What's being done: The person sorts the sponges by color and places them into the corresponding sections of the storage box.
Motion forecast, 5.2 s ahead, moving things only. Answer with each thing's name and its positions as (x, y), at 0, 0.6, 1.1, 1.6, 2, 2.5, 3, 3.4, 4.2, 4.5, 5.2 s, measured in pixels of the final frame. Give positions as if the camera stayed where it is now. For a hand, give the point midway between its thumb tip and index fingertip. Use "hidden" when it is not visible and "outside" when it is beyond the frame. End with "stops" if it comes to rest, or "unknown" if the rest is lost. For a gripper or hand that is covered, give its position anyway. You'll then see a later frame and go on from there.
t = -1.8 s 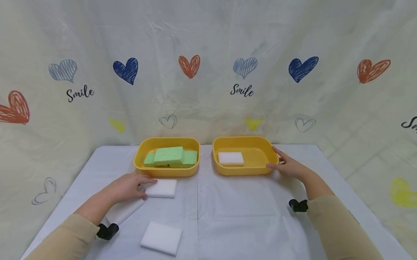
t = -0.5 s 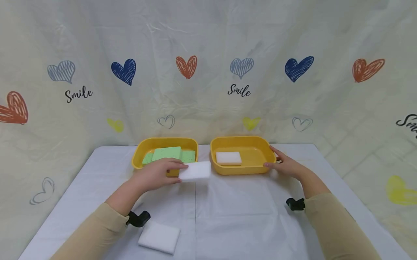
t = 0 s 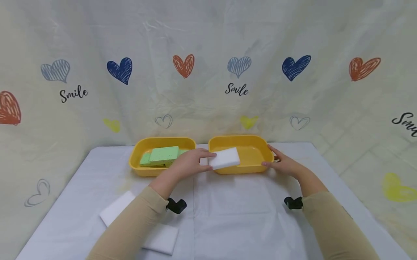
white sponge: (223, 159) (242, 150) (254, 152) (254, 156) stops
left hand: (220, 163) (239, 154) (252, 155) (252, 159) (253, 156) (250, 151) (234, 148) (215, 148) (160, 179) (140, 193) (129, 210)

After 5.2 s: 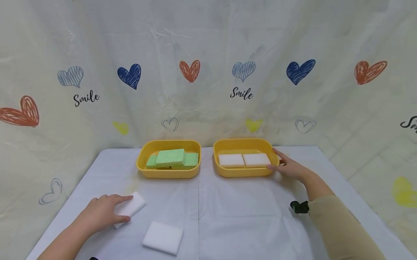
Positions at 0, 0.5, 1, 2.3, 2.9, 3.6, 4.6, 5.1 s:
white sponge: (128, 208) (129, 207) (137, 197) (192, 162) (228, 151) (234, 150) (232, 153) (230, 153)
left hand: (136, 210) (135, 209) (144, 199) (197, 165) (232, 154) (239, 153) (237, 154) (234, 154)

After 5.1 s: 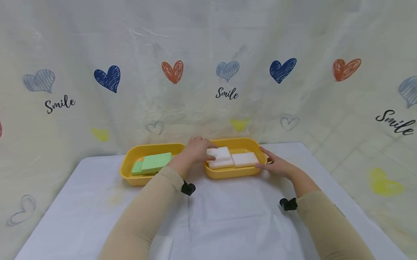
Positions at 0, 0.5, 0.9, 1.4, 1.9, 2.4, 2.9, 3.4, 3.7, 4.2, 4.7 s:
white sponge: (161, 248) (161, 248) (161, 248) (161, 248) (142, 256) (147, 255) (157, 234) (175, 207) (189, 190) (216, 167) (234, 152)
left hand: (222, 154) (210, 165) (196, 184) (175, 223) (165, 253) (163, 255) (170, 233) (184, 209) (199, 194) (224, 168) (242, 156)

